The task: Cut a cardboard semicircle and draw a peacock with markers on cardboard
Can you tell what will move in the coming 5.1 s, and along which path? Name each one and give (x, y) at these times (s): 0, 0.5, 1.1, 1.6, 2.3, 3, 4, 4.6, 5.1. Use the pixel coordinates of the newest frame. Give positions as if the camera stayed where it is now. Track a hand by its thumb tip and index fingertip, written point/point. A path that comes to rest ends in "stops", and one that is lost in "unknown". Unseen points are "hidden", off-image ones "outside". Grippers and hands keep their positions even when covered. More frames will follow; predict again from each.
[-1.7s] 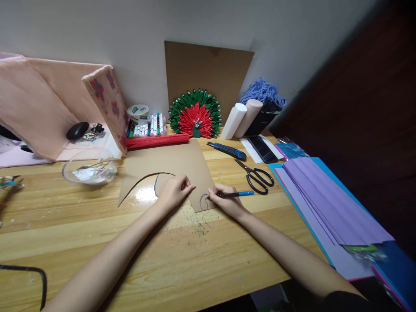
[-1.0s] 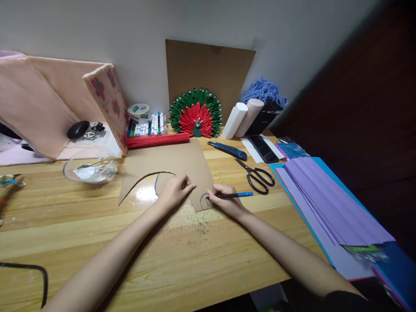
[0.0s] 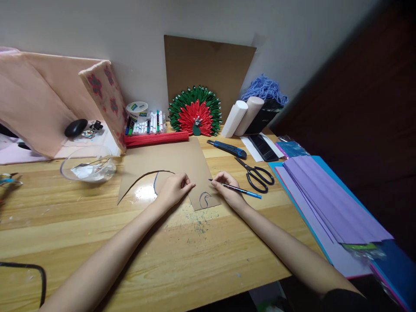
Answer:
black and blue marker: (237, 190) (230, 191) (232, 189) (232, 189) (234, 186) (233, 189) (233, 188) (231, 196) (234, 191)
right hand: (213, 182)/(215, 183) (207, 188)/(215, 195) (211, 185)/(218, 192) (211, 185)/(219, 191) (215, 185)/(222, 190) (209, 187)/(213, 190) (211, 187)/(219, 195) (206, 193)/(210, 195) (210, 186)/(218, 194)

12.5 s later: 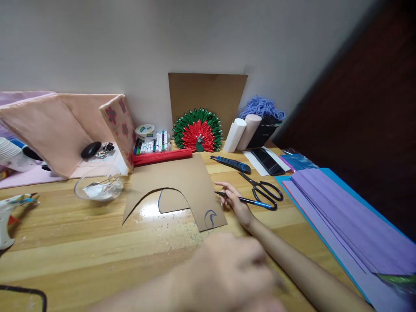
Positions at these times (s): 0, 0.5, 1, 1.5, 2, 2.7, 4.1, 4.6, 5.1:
black and blue marker: (247, 201) (235, 202) (236, 207) (237, 205) (243, 207) (244, 200) (232, 208) (231, 222) (230, 237)
left hand: outside/(266, 293) (196, 196)/(195, 198) (196, 196)/(195, 198) (187, 195)/(185, 196) (195, 203)/(193, 199) (212, 245)/(204, 222) (202, 226)/(213, 206) (207, 230)/(215, 210) (208, 214)/(213, 208)
right hand: (226, 190)/(217, 185) (212, 199)/(220, 209) (213, 198)/(215, 198) (221, 193)/(220, 190) (223, 193)/(222, 191) (227, 191)/(222, 191) (218, 213)/(210, 213) (213, 225)/(209, 223) (209, 230)/(212, 235)

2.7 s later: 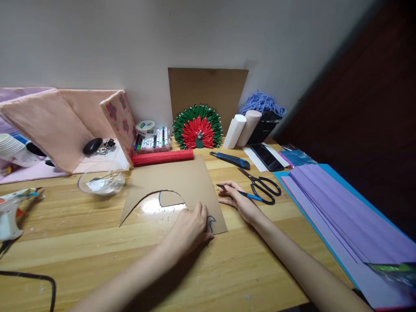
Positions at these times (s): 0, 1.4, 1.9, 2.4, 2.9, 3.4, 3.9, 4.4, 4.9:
black and blue marker: (242, 193) (231, 201) (229, 214) (229, 227) (233, 231) (221, 173) stops
left hand: (211, 236)/(204, 214) (201, 219)/(212, 200) (206, 222)/(214, 204) (207, 207)/(212, 201) (209, 204)/(215, 198) (144, 149)/(148, 149) (150, 137)/(146, 138) unknown
right hand: (226, 185)/(221, 185) (217, 206)/(209, 206) (212, 217)/(208, 216) (208, 221)/(211, 227) (211, 221)/(210, 224) (226, 173)/(214, 169) (214, 174)/(202, 173) (219, 177)/(210, 177) (200, 201)/(207, 216)

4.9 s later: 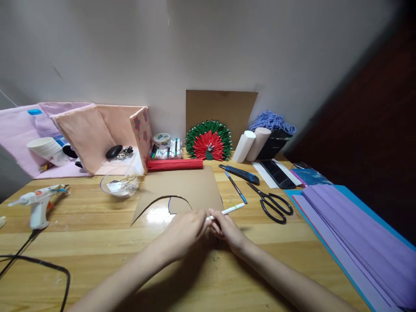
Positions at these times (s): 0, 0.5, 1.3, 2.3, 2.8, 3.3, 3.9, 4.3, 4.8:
white marker: (227, 211) (262, 201) (225, 204) (229, 201) stops
left hand: (209, 224)/(207, 230) (195, 202)/(195, 217) (197, 190)/(200, 199) stops
right hand: (210, 210)/(216, 226) (239, 193)/(240, 194) (208, 199)/(211, 200) (212, 197)/(220, 203) (212, 197)/(219, 203) (213, 196)/(220, 203) (213, 196)/(220, 203) (214, 196)/(220, 203) (216, 199)/(222, 203)

